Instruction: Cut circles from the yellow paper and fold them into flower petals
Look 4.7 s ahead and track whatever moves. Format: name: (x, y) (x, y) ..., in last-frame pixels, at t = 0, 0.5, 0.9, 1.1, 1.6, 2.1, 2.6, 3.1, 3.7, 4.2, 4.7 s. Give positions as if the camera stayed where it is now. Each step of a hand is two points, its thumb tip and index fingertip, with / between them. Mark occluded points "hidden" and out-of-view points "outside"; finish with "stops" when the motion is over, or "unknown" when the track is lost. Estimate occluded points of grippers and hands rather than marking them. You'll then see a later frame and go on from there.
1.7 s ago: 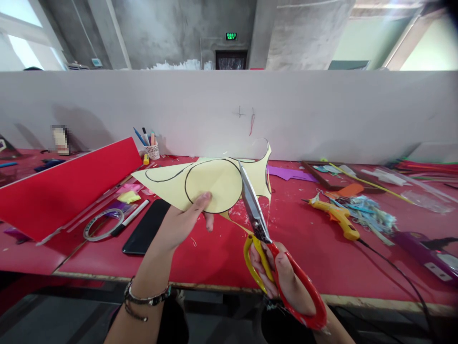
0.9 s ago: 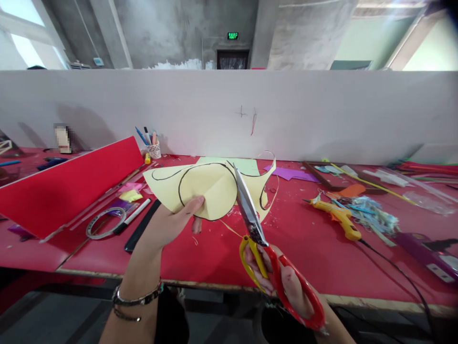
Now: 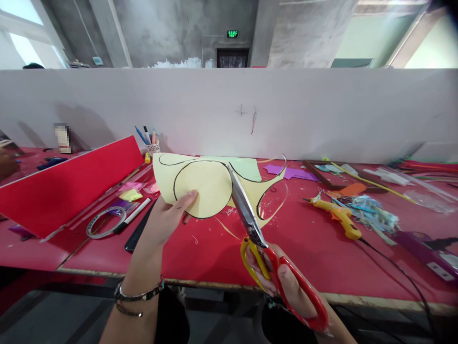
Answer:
left hand: (196, 192)/(193, 202) (214, 189)/(215, 214) (214, 191)/(210, 229) (213, 192)/(209, 230) (211, 192)/(203, 231) (208, 197)/(195, 228) (207, 198)/(196, 227) (207, 203)/(190, 231) (200, 195)/(198, 215) (208, 189)/(209, 216) (212, 195)/(205, 227)
right hand: (278, 263)/(260, 273) (280, 273)/(253, 262) unknown

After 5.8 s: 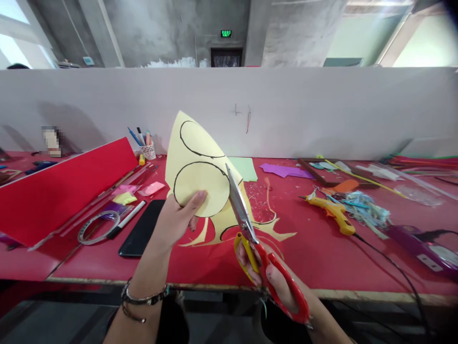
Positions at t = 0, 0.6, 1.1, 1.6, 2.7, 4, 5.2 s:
yellow paper sheet with drawn circles: (209, 177) (210, 174) (211, 175) (211, 175) (215, 178) (218, 177) (235, 177)
left hand: (204, 192)/(197, 210) (205, 191)/(200, 211) (202, 188)/(200, 207) (201, 193)/(195, 208) (196, 185)/(194, 201) (195, 181)/(193, 180) (196, 183)/(196, 181)
right hand: (262, 267)/(247, 264) (264, 263)/(248, 270) (261, 253)/(246, 270) (260, 260)/(246, 266) (258, 261)/(243, 265) (261, 267)/(244, 274) (255, 253)/(247, 281)

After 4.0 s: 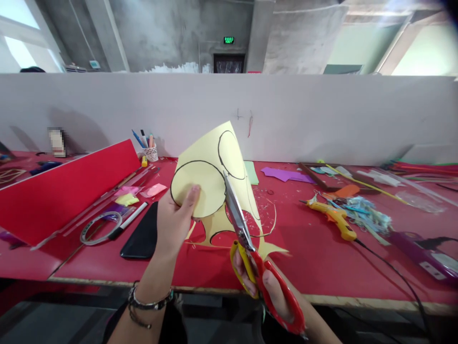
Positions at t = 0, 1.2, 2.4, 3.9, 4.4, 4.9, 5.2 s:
red and yellow scissors: (248, 246) (251, 246) (249, 244) hidden (252, 240) stops
yellow paper sheet with drawn circles: (222, 180) (238, 180) (244, 185) (245, 185) (246, 188) (249, 185) (255, 188)
left hand: (200, 184)/(197, 182) (200, 185)/(200, 183) (207, 188)/(204, 200) (208, 195)/(197, 216) (206, 192)/(205, 207) (213, 196)/(203, 220) (213, 195)/(204, 218)
right hand: (264, 270)/(247, 277) (257, 256)/(249, 284) (259, 264)/(238, 277) unknown

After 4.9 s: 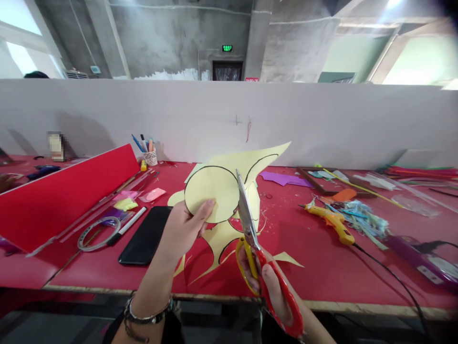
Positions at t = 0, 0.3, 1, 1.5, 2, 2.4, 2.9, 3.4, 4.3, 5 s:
yellow paper sheet with drawn circles: (248, 191) (254, 194) (253, 199) (254, 207) (252, 206) (252, 212) (255, 216) (254, 221) (233, 222) (233, 222)
left hand: (213, 202)/(203, 226) (212, 201)/(204, 224) (200, 193)/(200, 211) (205, 196)/(202, 215) (205, 196)/(203, 215) (196, 191)/(194, 207) (202, 194)/(199, 211) (195, 188)/(196, 203) (198, 189)/(195, 206) (192, 192)/(187, 211)
right hand: (259, 262)/(244, 267) (260, 254)/(249, 272) (262, 259)/(252, 276) (261, 257)/(244, 267) (264, 257)/(252, 277) (260, 258)/(250, 277) stops

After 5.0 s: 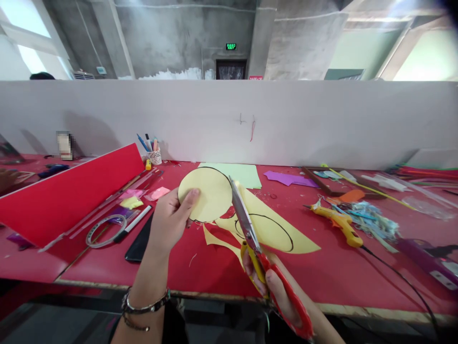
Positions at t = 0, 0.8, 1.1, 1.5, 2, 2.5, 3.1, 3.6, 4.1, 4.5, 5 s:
yellow paper circle: (205, 194) (210, 196) (207, 197) (205, 196) (209, 200) (208, 199) (198, 199) (193, 197) (189, 196) (192, 204) (190, 199)
left hand: (197, 191)/(192, 210) (202, 189)/(203, 195) (203, 191)/(203, 197) (199, 190)/(199, 195) (205, 192)/(204, 197) (203, 192)/(201, 194) (188, 191)/(187, 200) (182, 189)/(177, 200) (179, 186)/(176, 199) (183, 191)/(187, 197) (178, 188)/(181, 196)

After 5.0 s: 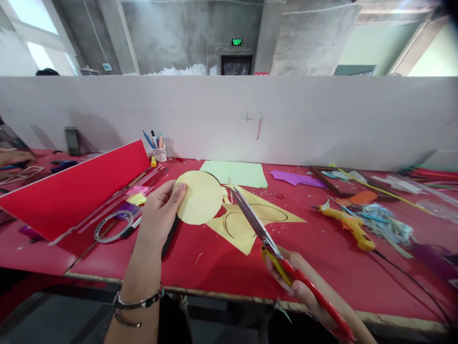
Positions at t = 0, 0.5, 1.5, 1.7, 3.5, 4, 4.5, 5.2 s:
yellow paper circle: (198, 197) (206, 200) (216, 212) (213, 210) (212, 207) (208, 207) (210, 215) (212, 216)
left hand: (187, 185)/(188, 194) (193, 187)/(195, 194) (205, 195)/(202, 206) (201, 193)/(199, 206) (201, 193)/(198, 203) (199, 192)/(198, 196) (202, 195)/(202, 201) (204, 196)/(204, 201)
right hand: (291, 286)/(265, 255) (287, 286)/(261, 255) (283, 279)/(274, 280) (285, 282)/(278, 283) (276, 271)/(279, 282) (279, 286)/(265, 275) (285, 292)/(259, 269) (281, 281)/(270, 283)

